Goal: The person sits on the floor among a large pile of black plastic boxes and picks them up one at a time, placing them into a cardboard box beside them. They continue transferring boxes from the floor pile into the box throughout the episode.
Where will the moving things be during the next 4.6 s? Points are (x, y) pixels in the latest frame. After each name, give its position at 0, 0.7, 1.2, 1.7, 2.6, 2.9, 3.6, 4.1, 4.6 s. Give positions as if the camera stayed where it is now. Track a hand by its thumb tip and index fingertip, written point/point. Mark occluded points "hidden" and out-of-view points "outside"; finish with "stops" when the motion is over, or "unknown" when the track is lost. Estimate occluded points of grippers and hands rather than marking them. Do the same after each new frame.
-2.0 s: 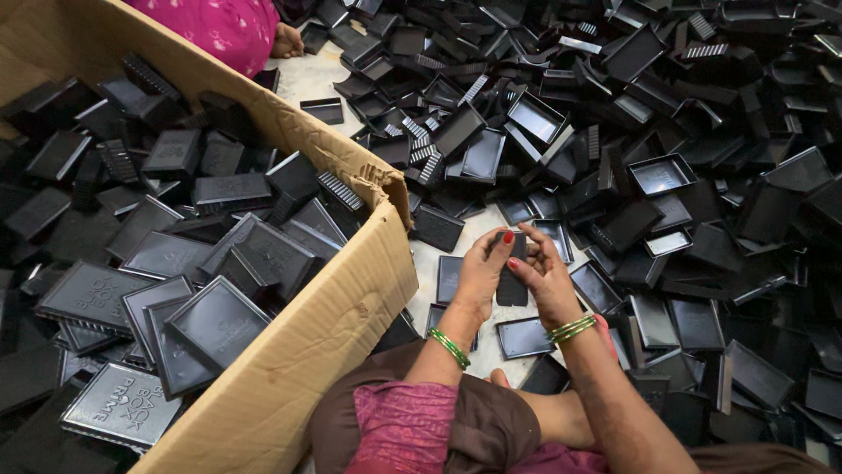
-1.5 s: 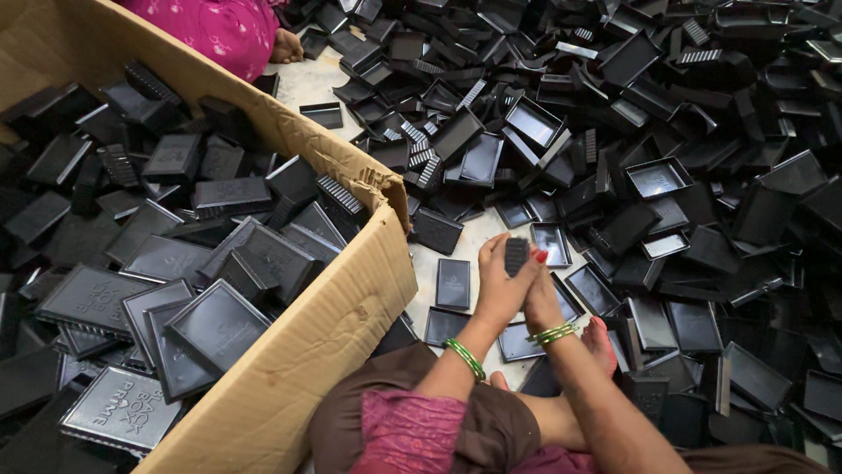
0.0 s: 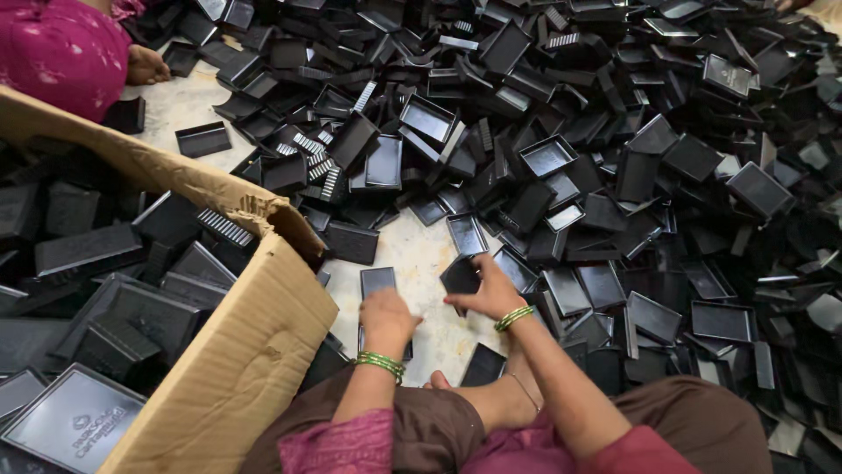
black plastic box tray: (460, 278) (522, 245) (456, 289) (456, 274) (471, 271) (464, 283) (430, 296) (429, 289) (459, 284)
black plastic box lid: (378, 284) (391, 283) (394, 274) (395, 260) (393, 276) stops
left hand: (427, 312)/(391, 298) (394, 301)/(381, 291) (423, 283)/(373, 280) (418, 269)/(373, 269) (449, 271)/(425, 250) (447, 264)/(417, 248) (422, 283)/(407, 258) (422, 276)/(406, 248) (454, 279)/(442, 272)
right hand: (451, 302)/(473, 265) (557, 231)/(527, 222) (494, 246)/(463, 256) (494, 240)/(451, 256) (465, 286)/(485, 254) (448, 289)/(454, 268) (434, 285)/(432, 266) (444, 277)/(420, 265) (478, 247)/(473, 254)

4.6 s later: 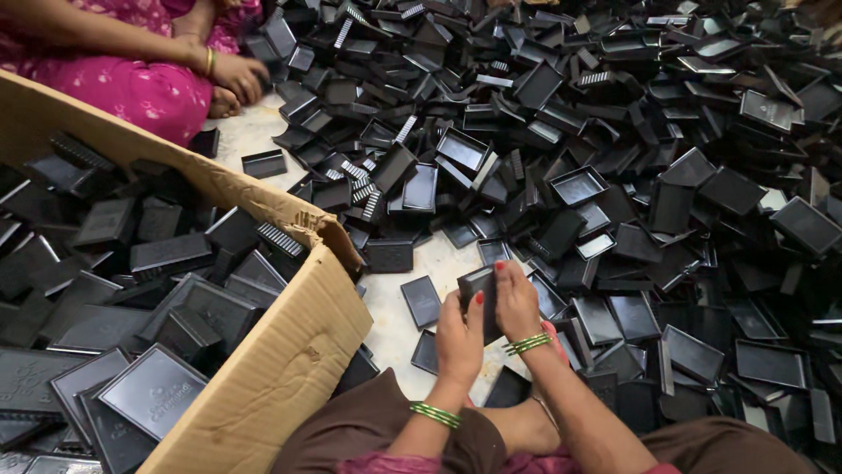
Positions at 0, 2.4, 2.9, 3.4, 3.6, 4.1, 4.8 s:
black plastic box half: (428, 353) (428, 353) (428, 353) (428, 353) (428, 353) (428, 353) (433, 335)
black plastic box tray: (508, 388) (508, 388) (508, 388) (508, 388) (508, 388) (497, 382) (481, 373)
left hand: (475, 296)/(465, 290) (238, 292)/(187, 329) (231, 301)/(182, 334) (220, 308)/(174, 345) (215, 314)/(164, 347) (477, 330)/(452, 301) (451, 350)/(411, 302)

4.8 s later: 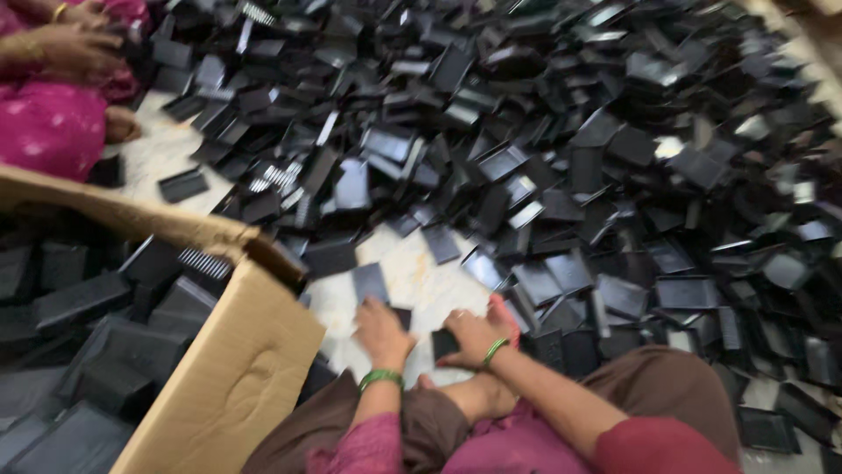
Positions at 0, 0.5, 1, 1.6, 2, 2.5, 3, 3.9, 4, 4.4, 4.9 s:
black plastic box lid: (370, 283) (370, 283) (370, 283) (388, 281) (401, 279) (418, 277) (415, 271) (406, 286) (413, 291) (420, 287) hidden
black plastic box half: (397, 320) (420, 279) (446, 300) (375, 270) (379, 268) (399, 275) (396, 274) (408, 286) (417, 293) (430, 292) hidden
black plastic box tray: (446, 346) (445, 285) (456, 293) (467, 301) stops
left hand: (414, 331)/(370, 293) (420, 272)/(407, 276) (442, 286)/(427, 305) (384, 256)/(334, 253) (383, 262)/(345, 250) (384, 270)/(381, 252) (375, 269)/(381, 251) (403, 287)/(397, 289) (424, 297)/(409, 300) (437, 317)/(434, 320) (71, 380)/outside
right hand: (446, 362)/(446, 329) (441, 273)/(446, 266) (449, 270)/(456, 272) (372, 277)/(369, 266) (386, 297)/(388, 276) (400, 276)/(404, 252) (393, 277)/(396, 247) (424, 272)/(428, 283) (435, 279)/(441, 289) (455, 284)/(454, 292) (451, 315)/(456, 307)

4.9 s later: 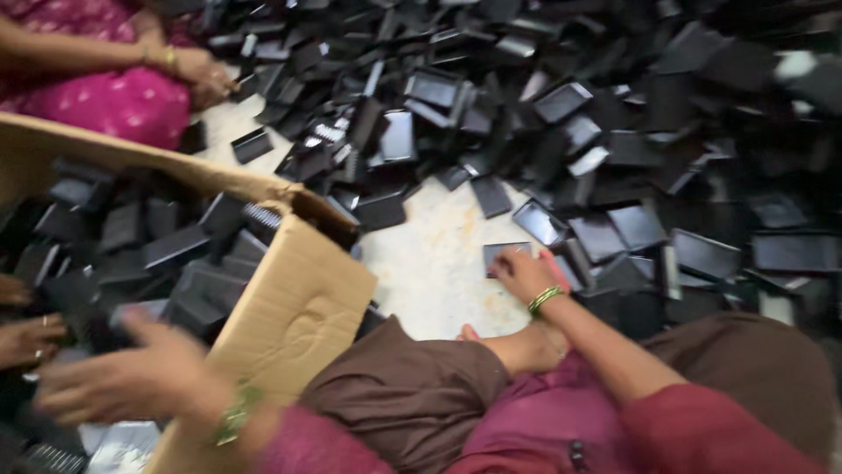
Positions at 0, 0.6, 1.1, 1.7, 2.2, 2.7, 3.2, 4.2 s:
ribbed black plastic box lid: (380, 211) (381, 198) (412, 208) (436, 238) (371, 209) (373, 200) (373, 199) (411, 191)
ribbed black plastic box half: hidden hidden hidden hidden hidden (452, 196) (471, 186) (429, 199)
left hand: (157, 308)/(79, 352) (380, 204)/(372, 174) (407, 226)/(394, 191) (451, 243)/(430, 232) (379, 214)/(367, 207) (387, 207)/(364, 199) (390, 205)/(366, 197) (416, 203)/(402, 182)
right hand: (492, 268)/(499, 260) (409, 190)/(404, 157) (430, 214)/(415, 196) (534, 145)/(556, 114) (502, 241)/(491, 195) (441, 210)/(464, 179) (467, 201)/(469, 175) (421, 187)/(417, 169)

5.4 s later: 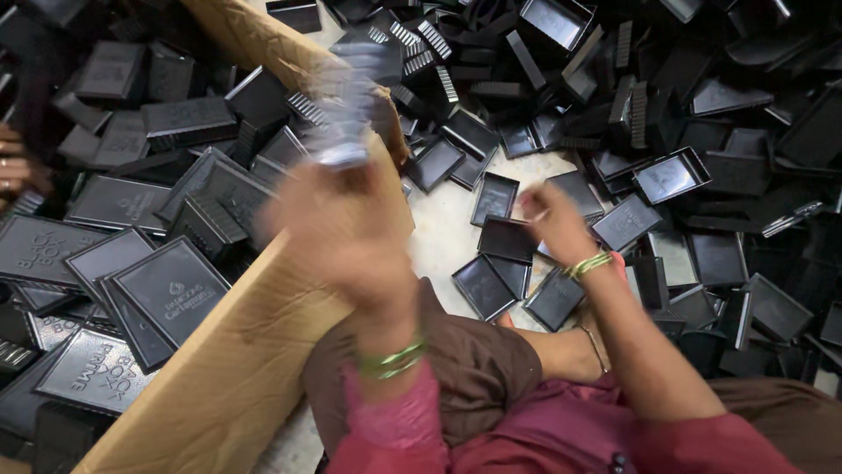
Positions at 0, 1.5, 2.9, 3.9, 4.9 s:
embossed black plastic box lid: hidden (469, 142) (427, 126) (473, 150) (556, 162)
black plastic box tray: hidden hidden (473, 130) (483, 145) (556, 162)
left hand: (376, 179)/(338, 168) (481, 141)/(475, 146) (441, 128)/(447, 128) (478, 147)/(475, 120) (570, 191)/(546, 178)
right hand: (519, 217)/(524, 209) (506, 202)/(527, 196) (470, 153)/(491, 127) (490, 205)/(510, 133) (618, 120)/(594, 141)

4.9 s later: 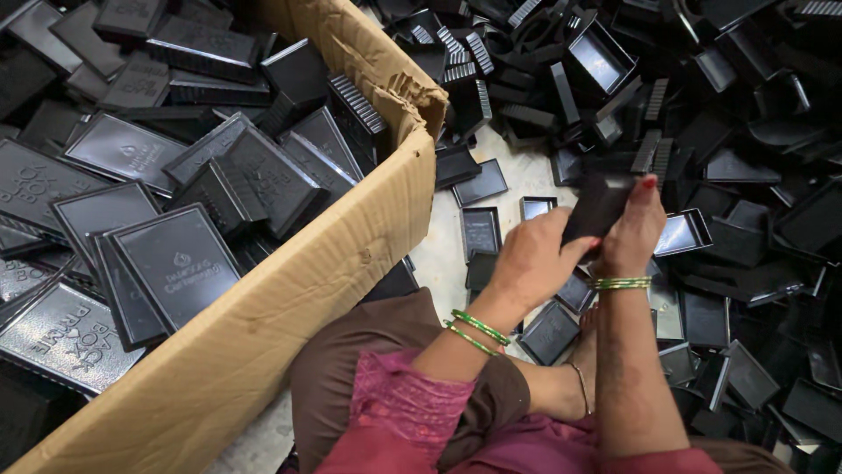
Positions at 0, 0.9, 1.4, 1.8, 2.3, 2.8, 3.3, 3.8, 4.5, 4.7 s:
embossed black plastic box lid: (595, 211) (329, 136) stops
black plastic box tray: (595, 211) (329, 141) stops
ribbed black plastic box lid: (480, 232) (489, 228) (496, 213) (528, 183) (538, 183) (557, 231) (547, 148) (206, 189) (248, 182) (248, 182)
black plastic box half: hidden (516, 170) (515, 202) (570, 176) (548, 183) (556, 230) (544, 147) (206, 189) (247, 187) (247, 187)
black plastic box tray: (483, 271) (483, 271) (483, 271) (483, 271) (483, 271) (483, 271) (483, 271) (480, 267) (603, 235) (651, 239)
black plastic box tray: (494, 313) (494, 313) (494, 313) (494, 313) (494, 313) (494, 313) (494, 313) (494, 313) (489, 309) (508, 277)
left hand: (595, 240)/(571, 221) (475, 225)/(469, 218) (494, 195)/(482, 199) (520, 170)/(513, 152) (529, 173)/(529, 146) (560, 211)/(554, 205) (530, 211)/(517, 165) (278, 176)/(198, 165) (506, 340)/(509, 301) (531, 297)/(521, 262)
right hand: (652, 179)/(620, 193) (503, 193)/(532, 176) (518, 197)/(518, 199) (566, 188)/(552, 178) (536, 202)/(536, 188) (603, 191)/(581, 203) (615, 196)/(581, 201) (485, 265)/(487, 240) (620, 234)/(619, 220) (667, 243)/(637, 211)

